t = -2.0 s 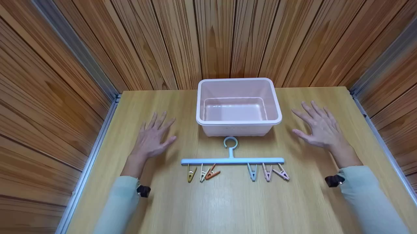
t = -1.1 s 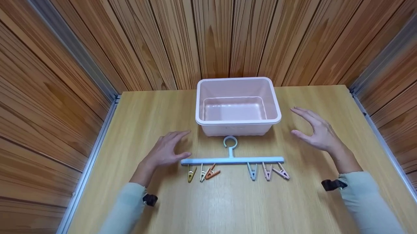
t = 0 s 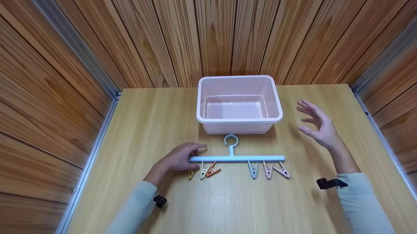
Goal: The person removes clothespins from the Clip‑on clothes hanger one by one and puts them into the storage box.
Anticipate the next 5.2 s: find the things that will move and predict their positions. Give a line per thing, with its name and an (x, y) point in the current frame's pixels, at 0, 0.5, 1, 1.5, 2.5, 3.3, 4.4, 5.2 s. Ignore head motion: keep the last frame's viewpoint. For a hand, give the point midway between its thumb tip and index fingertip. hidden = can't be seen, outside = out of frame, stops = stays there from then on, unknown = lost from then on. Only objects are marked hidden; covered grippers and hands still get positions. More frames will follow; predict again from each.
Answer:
light blue clip hanger: (233, 159) (231, 159) (230, 160) (228, 159) (227, 159) (229, 158) (230, 152) (228, 140)
pale pink clothespin: (283, 171) (282, 172) (281, 172) (279, 172) (278, 175) (278, 176) (291, 172) (289, 150)
dusty pink clothespin: (268, 171) (268, 171) (267, 172) (265, 172) (264, 174) (262, 171) (267, 165) (266, 143)
left hand: (207, 157) (207, 160) (205, 163) (203, 160) (206, 159) (204, 158) (205, 155) (201, 146)
right hand: (304, 114) (303, 116) (300, 123) (299, 123) (298, 129) (299, 129) (301, 124) (301, 121)

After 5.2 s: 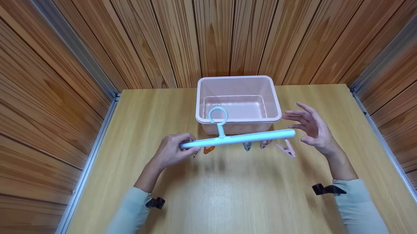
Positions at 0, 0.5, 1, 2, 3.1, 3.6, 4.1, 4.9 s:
light blue clip hanger: (227, 140) (226, 134) (223, 126) (224, 120) (225, 123) stops
pale pink clothespin: (288, 150) (279, 139) (277, 125) (277, 118) (284, 117) (282, 116) (285, 118) (287, 117)
dusty pink clothespin: (265, 143) (263, 134) (260, 120) (262, 114) (261, 117) (260, 116) (265, 116) (264, 118)
left hand: (201, 146) (200, 142) (197, 137) (197, 132) (200, 137) (200, 137) (203, 139) (202, 140)
right hand: (300, 121) (299, 118) (295, 114) (287, 114) (284, 115) (280, 115) (282, 112) (284, 114)

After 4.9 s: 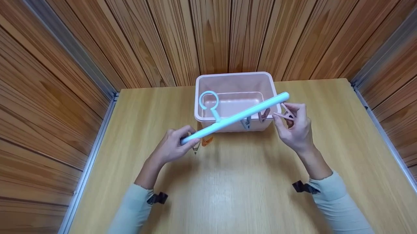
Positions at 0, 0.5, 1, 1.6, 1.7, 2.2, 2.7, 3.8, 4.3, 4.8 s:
right hand: (284, 111) (287, 111) (284, 112) (278, 109) (275, 111) (275, 109) (280, 108) (286, 107) (283, 109) (283, 110)

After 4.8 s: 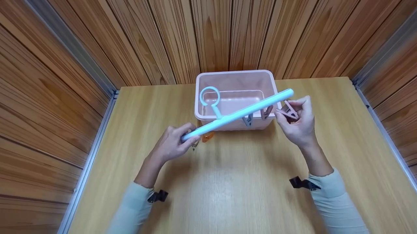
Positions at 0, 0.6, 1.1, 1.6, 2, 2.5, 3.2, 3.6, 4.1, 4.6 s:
right hand: (285, 109) (285, 107) (282, 112) (283, 109) (286, 108) (283, 108) (291, 103) (291, 101) (291, 102) (287, 104)

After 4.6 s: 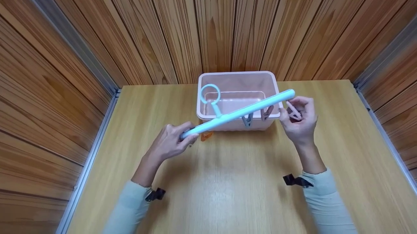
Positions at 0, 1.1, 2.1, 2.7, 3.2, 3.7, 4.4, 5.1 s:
light blue clip hanger: (227, 118) (227, 116) (224, 120) (226, 120) (227, 119) (227, 117) (218, 108) (215, 103)
pale pink clothespin: (294, 112) (294, 106) (292, 109) (294, 110) (297, 110) (294, 108) (292, 102) (278, 87)
dusty pink clothespin: (266, 113) (266, 110) (261, 113) (263, 113) (267, 113) (267, 111) (257, 100) (254, 92)
left hand: (200, 135) (201, 136) (196, 136) (198, 135) (199, 134) (199, 133) (193, 128) (192, 126)
right hand: (289, 105) (289, 103) (291, 105) (292, 104) (295, 103) (291, 101) (289, 98) (274, 84)

